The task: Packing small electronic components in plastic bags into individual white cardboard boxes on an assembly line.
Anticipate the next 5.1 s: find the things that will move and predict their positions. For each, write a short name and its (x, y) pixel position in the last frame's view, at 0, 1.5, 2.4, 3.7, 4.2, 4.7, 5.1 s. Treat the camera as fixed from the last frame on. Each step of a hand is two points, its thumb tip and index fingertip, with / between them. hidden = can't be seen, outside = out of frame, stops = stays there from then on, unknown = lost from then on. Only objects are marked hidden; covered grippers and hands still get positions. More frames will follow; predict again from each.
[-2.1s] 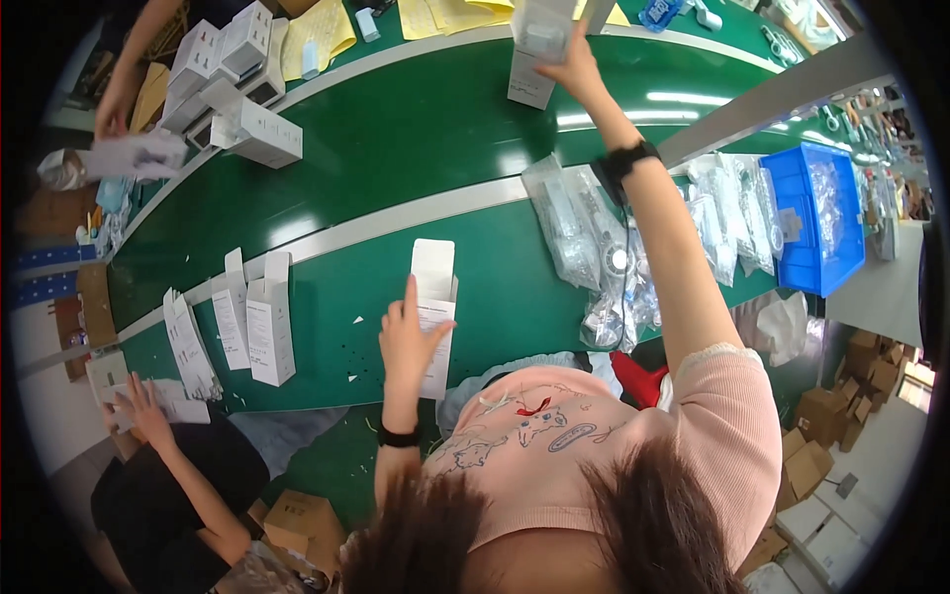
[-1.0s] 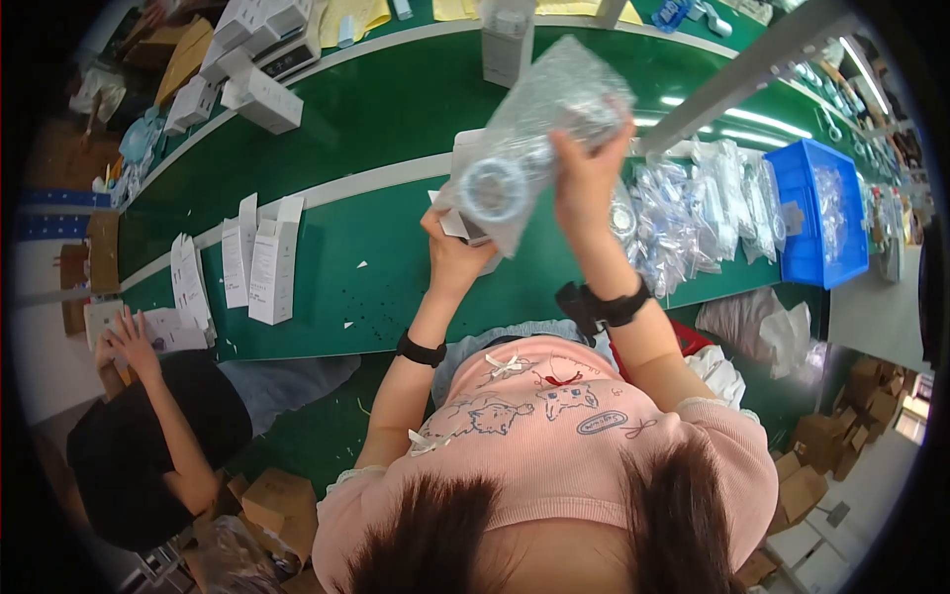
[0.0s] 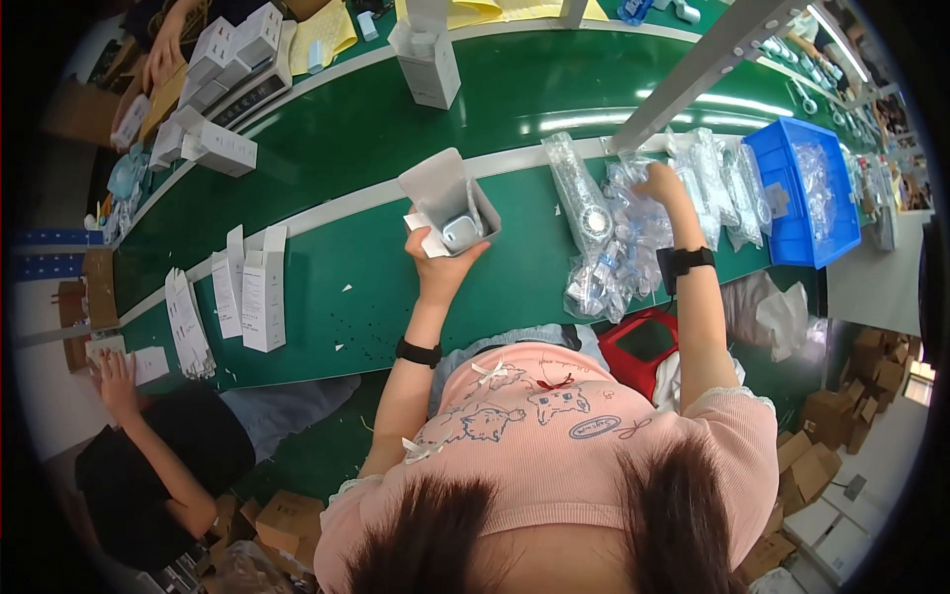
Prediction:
white cardboard box: (453, 215) (444, 215) (383, 79) stops
white cardboard box: (264, 293) (356, 271) (429, 300) (459, 224) stops
device in bubble bag: (579, 193) (579, 193) (583, 211) (472, 228) (465, 219) stops
small bagged component: (638, 184) (473, 234) hidden hidden hidden hidden hidden
small bagged component: hidden hidden hidden (614, 186) (523, 197) (451, 224) (458, 240)
left hand: (485, 247)/(426, 228) (390, 246)/(353, 217) (441, 284)/(412, 240) (489, 255)/(434, 239) (455, 239)/(440, 234) (440, 225)/(429, 225) (359, 250)/(324, 223)
right hand: (642, 181)/(648, 161) (485, 247)/(474, 174) (552, 181)/(570, 132) (619, 186)/(619, 176) (551, 175)/(543, 159) (474, 254)/(457, 239) (482, 255)/(473, 186)

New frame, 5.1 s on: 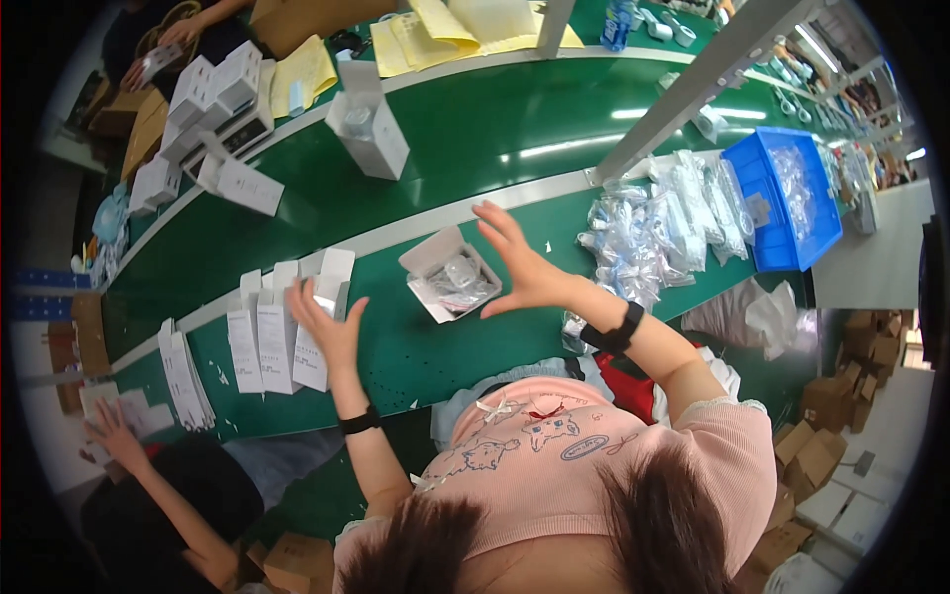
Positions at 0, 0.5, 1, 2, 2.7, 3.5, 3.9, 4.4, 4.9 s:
white cardboard box: (450, 275) (498, 90) (454, 110) stops
white cardboard box: (319, 327) (432, 324) (442, 335) (507, 244) (469, 271) (456, 269) (454, 272) (452, 263) (455, 263)
device in bubble bag: hidden hidden (717, 189) (600, 184) (477, 265) (465, 266) hidden hidden hidden
small bagged component: (457, 291) (507, 79) hidden hidden hidden hidden hidden hidden hidden
bunch of small bagged components: (582, 330) (582, 330) (582, 330) (582, 330) (567, 288) (552, 290) hidden hidden hidden
small bagged component: hidden hidden hidden hidden hidden (588, 214) (464, 262) stops
left hand: (355, 301)/(318, 277) (434, 336)/(396, 292) (436, 327)/(407, 295) (533, 273)/(477, 252) (501, 294)/(438, 287) (459, 276)/(444, 278) (445, 261)/(432, 265) stops
right hand: (481, 303)/(469, 237) (493, 102)/(532, 59) (707, 195)/(707, 198) (603, 204)/(663, 159) (558, 322)/(549, 287) (573, 242)/(583, 206) (486, 280)/(476, 267) (486, 274)/(496, 266) (490, 294)/(471, 273)

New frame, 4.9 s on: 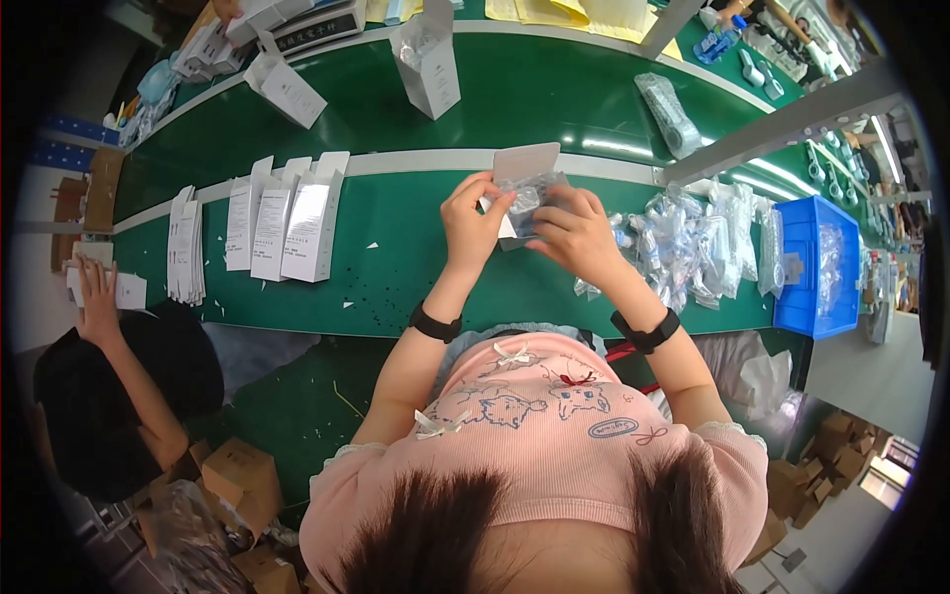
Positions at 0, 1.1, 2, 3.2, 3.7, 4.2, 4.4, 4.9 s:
white cardboard box: (527, 196) (448, 34) stops
white cardboard box: (313, 220) (445, 242) (531, 181) (507, 195) (508, 204) (487, 212) (550, 118) (528, 66)
white cardboard box: (273, 223) (273, 223) (273, 223) (273, 223) (273, 223) (273, 223) (342, 209) (459, 258)
device in bubble bag: (668, 114) (668, 114) (600, 149) (518, 196) (513, 207) (496, 211) hidden hidden
small bagged component: (530, 200) (543, 56) hidden hidden hidden hidden hidden hidden
small bagged component: hidden hidden hidden (554, 198) (531, 213) (521, 222) (571, 118) hidden
left hand: (509, 197)/(495, 194) (449, 239)/(417, 196) (554, 230)/(522, 183) (506, 209)/(490, 211) (502, 209)/(488, 213) (348, 220)/(331, 175) (354, 233)/(350, 186) (456, 244)/(441, 198)
right hand: (544, 242)/(538, 212) (592, 100)/(599, 47) (591, 151)/(634, 129) (540, 232)/(544, 217) (536, 252)/(532, 232) (526, 244)/(533, 165) (559, 141)/(587, 87) (639, 211)/(643, 186)

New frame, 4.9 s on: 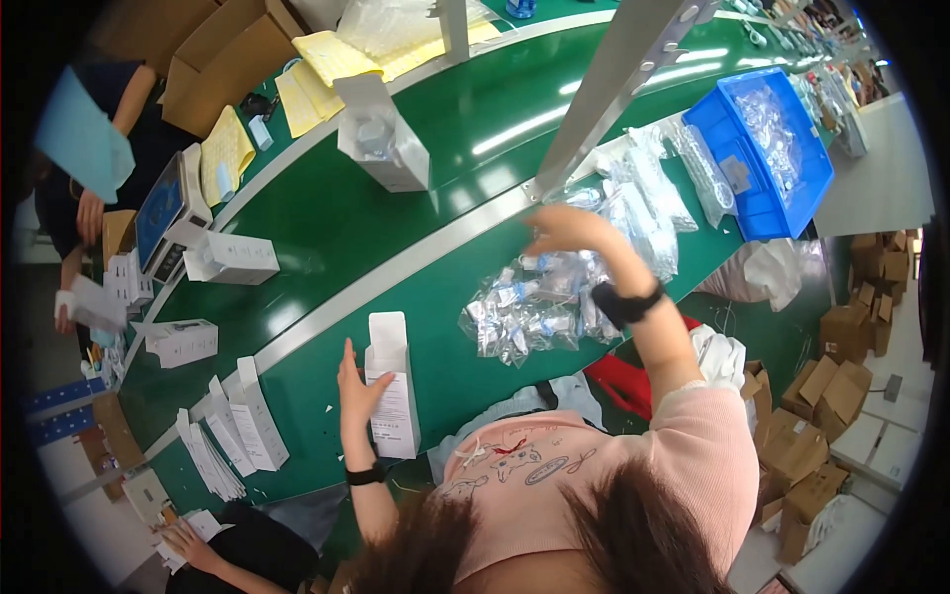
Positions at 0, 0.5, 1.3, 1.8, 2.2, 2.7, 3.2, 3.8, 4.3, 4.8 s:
white cardboard box: (392, 389) (389, 337) (396, 363) (391, 367) (390, 361) (395, 365) (403, 137) (351, 155) stops
white cardboard box: (258, 419) (258, 419) (258, 419) (258, 419) (258, 419) (258, 419) (369, 396) (375, 392) (395, 362) (397, 363)
device in bubble bag: (704, 171) (696, 164) (390, 333) (405, 369) (404, 366) (403, 361) hidden hidden hidden hidden
device in bubble bag: hidden hidden hidden hidden hidden hidden (662, 195) (666, 180) (658, 164) (610, 252)
small bagged component: hidden hidden hidden (545, 251) (401, 388) (420, 377) (397, 150) hidden hidden hidden
left hand: (385, 374)/(351, 342) (407, 349)/(360, 310) (446, 361)/(390, 375) (429, 381)/(379, 379) (390, 369)/(381, 373) (289, 395)/(245, 391) (405, 409)/(357, 383) (377, 380)/(344, 349) (404, 371)/(347, 323) (442, 356)/(381, 344)
right hand: (532, 246)/(527, 210) (700, 177)/(715, 143) (427, 362)/(411, 337) (539, 258)/(524, 238) (435, 386)/(411, 381) (445, 388)/(411, 361) (398, 183)/(414, 113) (678, 181)/(675, 165) (645, 175)/(647, 134) (633, 252)/(679, 191)

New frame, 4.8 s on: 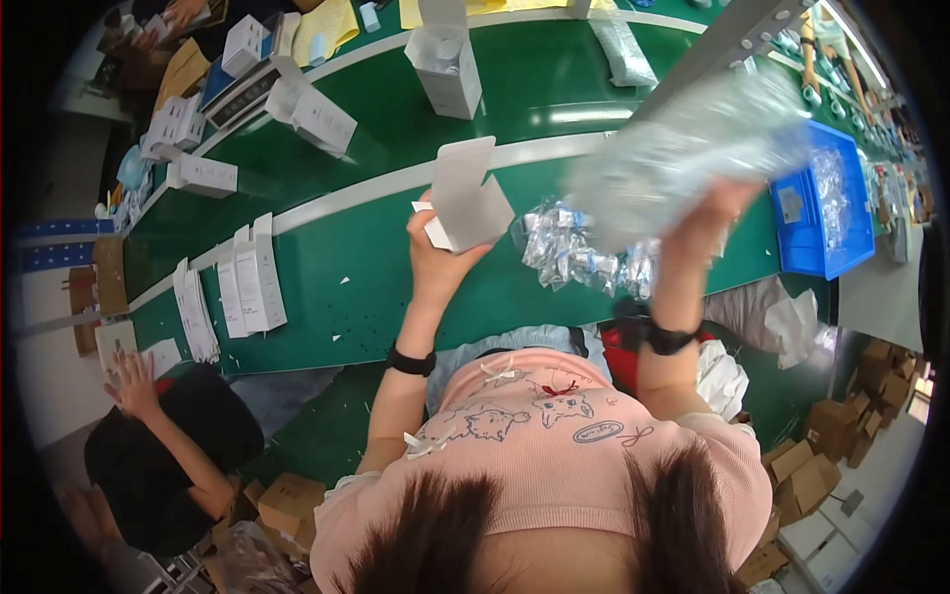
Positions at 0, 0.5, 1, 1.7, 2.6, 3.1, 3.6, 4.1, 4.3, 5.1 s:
white cardboard box: (468, 200) (405, 228) (396, 234) (403, 229) (417, 33) (360, 87) stops
white cardboard box: (260, 278) (260, 278) (260, 278) (260, 278) (373, 247) (390, 224) (441, 189) (431, 201) (408, 215) (422, 205)
device in bubble bag: (690, 156) (435, 240) (436, 240) hidden hidden hidden hidden hidden hidden hidden
device in bubble bag: (623, 49) (623, 49) (623, 49) (623, 49) (623, 49) (527, 61) (512, 126) (410, 210) (392, 224) hidden
small bagged component: hidden hidden (582, 216) (448, 222) (456, 48) (469, 69) hidden hidden hidden hidden
small bagged component: hidden hidden hidden hidden hidden hidden hidden hidden (585, 210) (429, 206)
left hand: (491, 245)/(440, 207) (461, 252)/(399, 240) (455, 246)/(420, 223) (421, 222)/(408, 221) (375, 275)/(346, 231) (387, 238)/(348, 201) (460, 228)/(414, 182) (451, 239)/(391, 225) (438, 250)/(378, 240) (385, 229)/(376, 236)
right hand: (705, 173)/(748, 145) (477, 240)/(459, 214) (584, 218)/(577, 200) (470, 250)/(452, 236) (453, 78)/(474, 18) (517, 66)/(534, 28) (519, 107)/(557, 81) (507, 197)/(518, 152) (572, 201)/(584, 177) (430, 259)/(405, 249)

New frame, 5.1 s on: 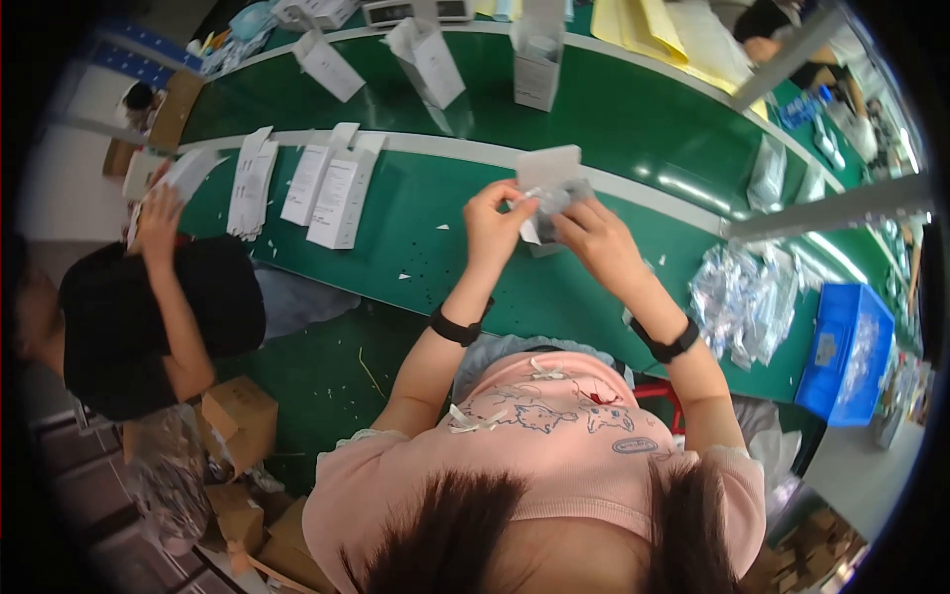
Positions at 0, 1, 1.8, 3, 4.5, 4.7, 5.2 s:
white cardboard box: (549, 196) (544, 124) (565, 68) stops
white cardboard box: (343, 193) (343, 193) (478, 236) (619, 232) (597, 183) (571, 200) (566, 204)
device in bubble bag: (766, 174) (766, 174) (727, 147) (761, 195) (670, 225) (632, 232) (610, 239)
small bagged component: (552, 200) (587, 210) (620, 92) hidden hidden hidden hidden
small bagged component: hidden hidden hidden hidden (641, 270) (622, 265) (623, 234)
left hand: (530, 201)/(517, 202) (340, 181)/(308, 163) (486, 234)/(471, 192) (640, 261)/(609, 205) (606, 237)/(564, 187) (582, 242)/(546, 199) (551, 207)/(536, 203)
right hand: (563, 249)/(551, 229) (566, 215)/(608, 159) (714, 142)/(745, 136) (661, 207)/(695, 157) (644, 234)/(654, 210) (623, 261)/(633, 243) (631, 244)/(643, 226)

